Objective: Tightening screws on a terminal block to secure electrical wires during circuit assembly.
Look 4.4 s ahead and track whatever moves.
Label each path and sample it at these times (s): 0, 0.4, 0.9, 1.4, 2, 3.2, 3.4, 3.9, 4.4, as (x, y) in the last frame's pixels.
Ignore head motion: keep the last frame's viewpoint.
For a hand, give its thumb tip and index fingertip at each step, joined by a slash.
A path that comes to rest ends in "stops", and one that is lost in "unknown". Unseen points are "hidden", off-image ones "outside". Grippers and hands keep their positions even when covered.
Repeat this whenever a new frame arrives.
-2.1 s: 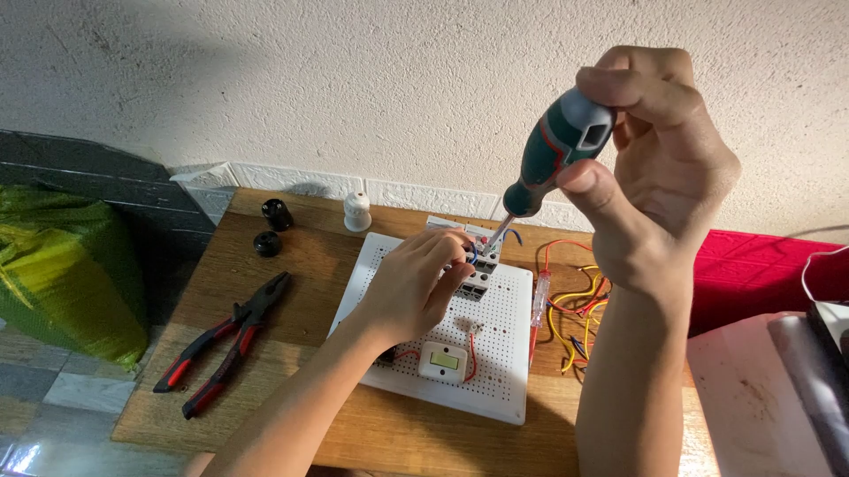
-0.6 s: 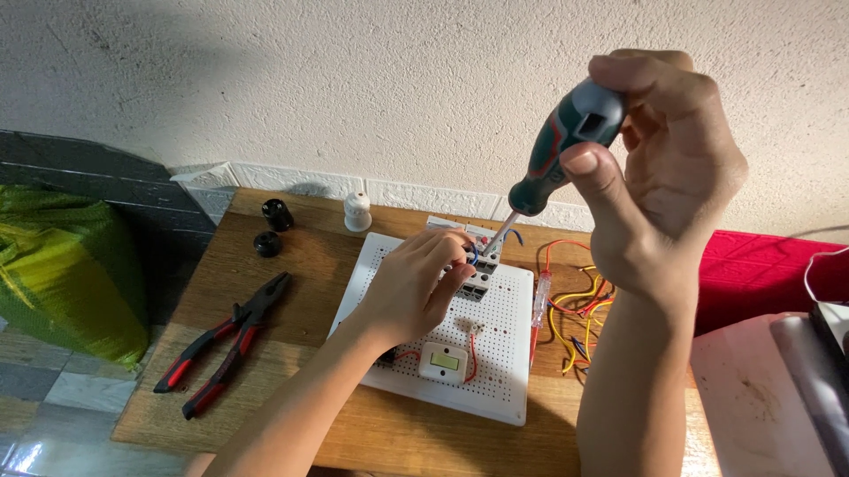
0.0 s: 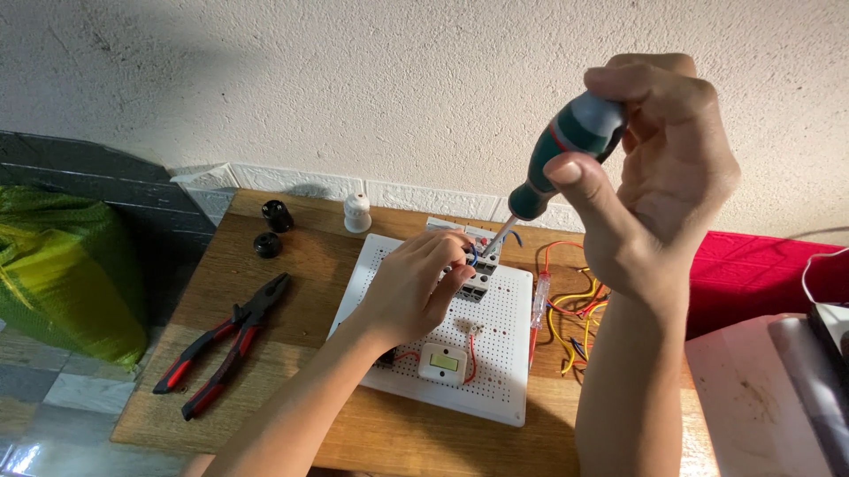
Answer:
left hand: (466, 268)/(453, 277) (467, 268)/(452, 278) (467, 270)/(455, 278) (475, 279)/(467, 281) (466, 289)/(456, 289) (467, 278)/(459, 286) (469, 280)/(459, 291) (467, 283)/(460, 287) (462, 272)/(460, 270)
right hand: (557, 157)/(603, 88) (588, 156)/(588, 75) (562, 161)/(598, 80) (584, 169)/(600, 90) (584, 168)/(597, 86) (585, 165)/(595, 89) (579, 166)/(589, 100) (586, 147)/(631, 86) (521, 178)/(545, 155)

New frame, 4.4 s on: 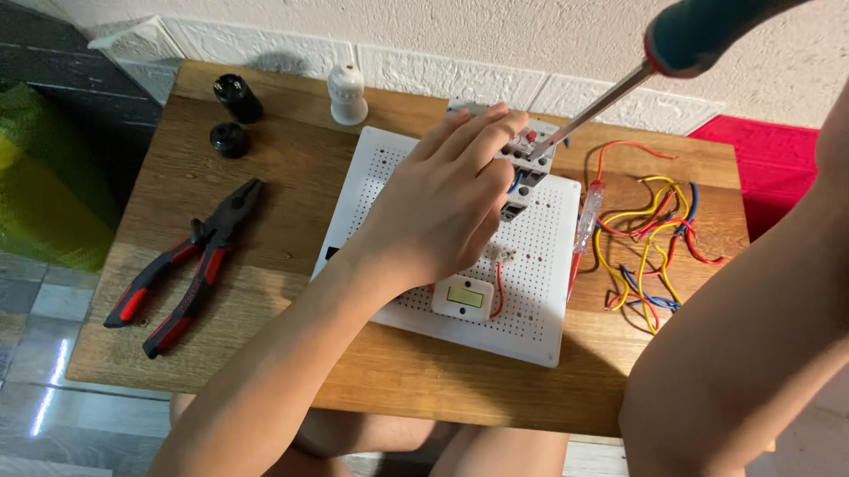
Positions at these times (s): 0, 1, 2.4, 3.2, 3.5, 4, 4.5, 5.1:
green and red screwdriver: (690, 33) (672, 46) outside hidden outside outside outside hidden
left hand: (495, 193)/(493, 190) (492, 184)/(495, 183) (515, 196)/(503, 200) (518, 193)/(506, 200) (514, 196)/(500, 209) stops
right hand: (641, 34)/outside (621, 61)/(648, 19) unknown

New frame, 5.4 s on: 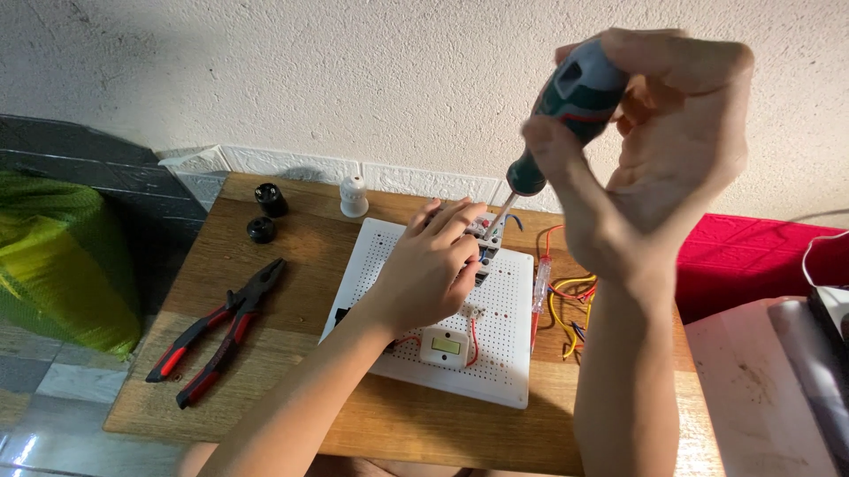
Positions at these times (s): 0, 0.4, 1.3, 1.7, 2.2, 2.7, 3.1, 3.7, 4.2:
green and red screwdriver: (552, 133) (551, 128) (567, 124) (554, 126) (551, 124) (559, 128) (571, 134) (568, 136) (558, 132)
right hand: (536, 118)/(623, 58) (568, 115)/(621, 46) (583, 125)/(648, 44) (579, 131)/(630, 45) (600, 98)/(607, 43) (551, 113)/(618, 47) (623, 115)/(634, 56) (570, 109)/(629, 41) (600, 109)/(618, 38)

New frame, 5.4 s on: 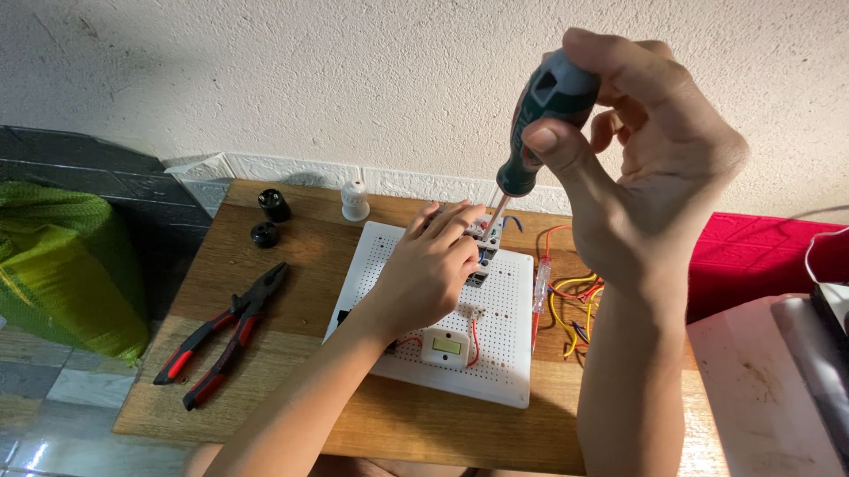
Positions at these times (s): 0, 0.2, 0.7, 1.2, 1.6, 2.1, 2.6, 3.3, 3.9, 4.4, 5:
right hand: (534, 121)/(579, 52) (545, 124)/(577, 44) (535, 114)/(591, 45) (537, 137)/(555, 60) (514, 135)/(563, 59) (553, 133)/(566, 65) (536, 116)/(574, 80) (547, 125)/(574, 65) (567, 115)/(576, 57) (522, 121)/(565, 56) (548, 106)/(591, 68)

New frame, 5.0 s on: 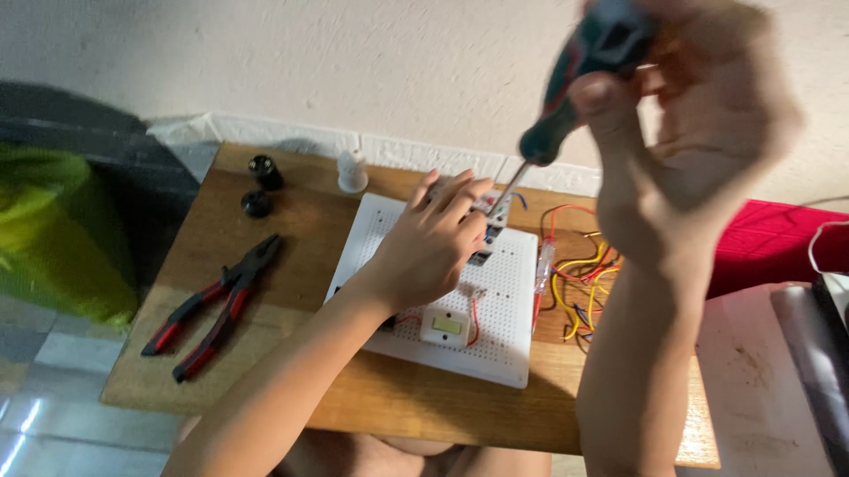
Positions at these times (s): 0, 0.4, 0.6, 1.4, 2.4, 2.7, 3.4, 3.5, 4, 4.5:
green and red screwdriver: (565, 98) (565, 116) (566, 116) (561, 114) (564, 111) (556, 110) (552, 114) (553, 116) (552, 109) (547, 110)
right hand: (588, 66)/(644, 21) (652, 79)/(632, 22) (637, 77)/(619, 58) (621, 94)/(639, 18) (597, 98)/(656, 27) (560, 113)/(631, 22) (550, 98)/(602, 32) (595, 101)/(625, 29) (552, 77)/(608, 24) (588, 97)/(605, 23)

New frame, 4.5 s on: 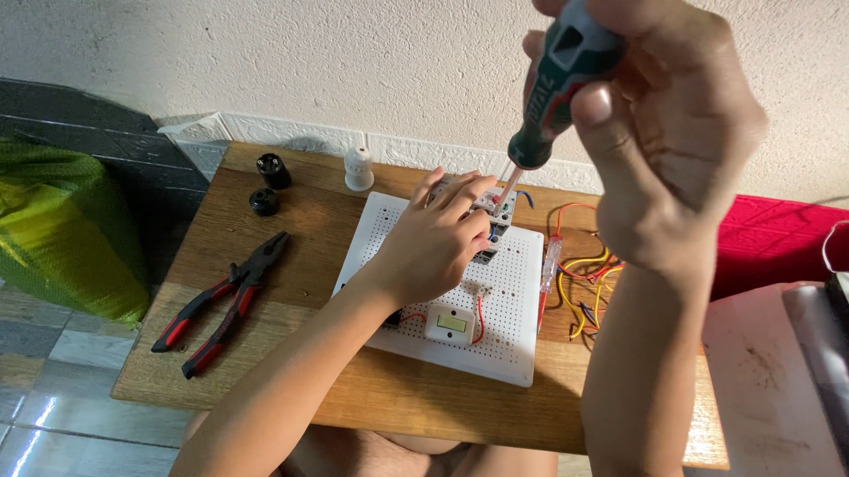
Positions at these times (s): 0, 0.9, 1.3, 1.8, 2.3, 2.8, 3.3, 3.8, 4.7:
green and red screwdriver: (548, 103) (576, 96) (571, 93) (570, 92) (569, 93) (586, 94) (581, 96) (566, 89) (590, 111)
right hand: (590, 90)/(606, 14) (647, 75)/(651, 1) (576, 44)/(622, 48) (594, 70)/(619, 5) (588, 62)/(624, 21) (644, 58)/outside (559, 38)/(662, 2) (613, 48)/outside (654, 108)/(677, 33)

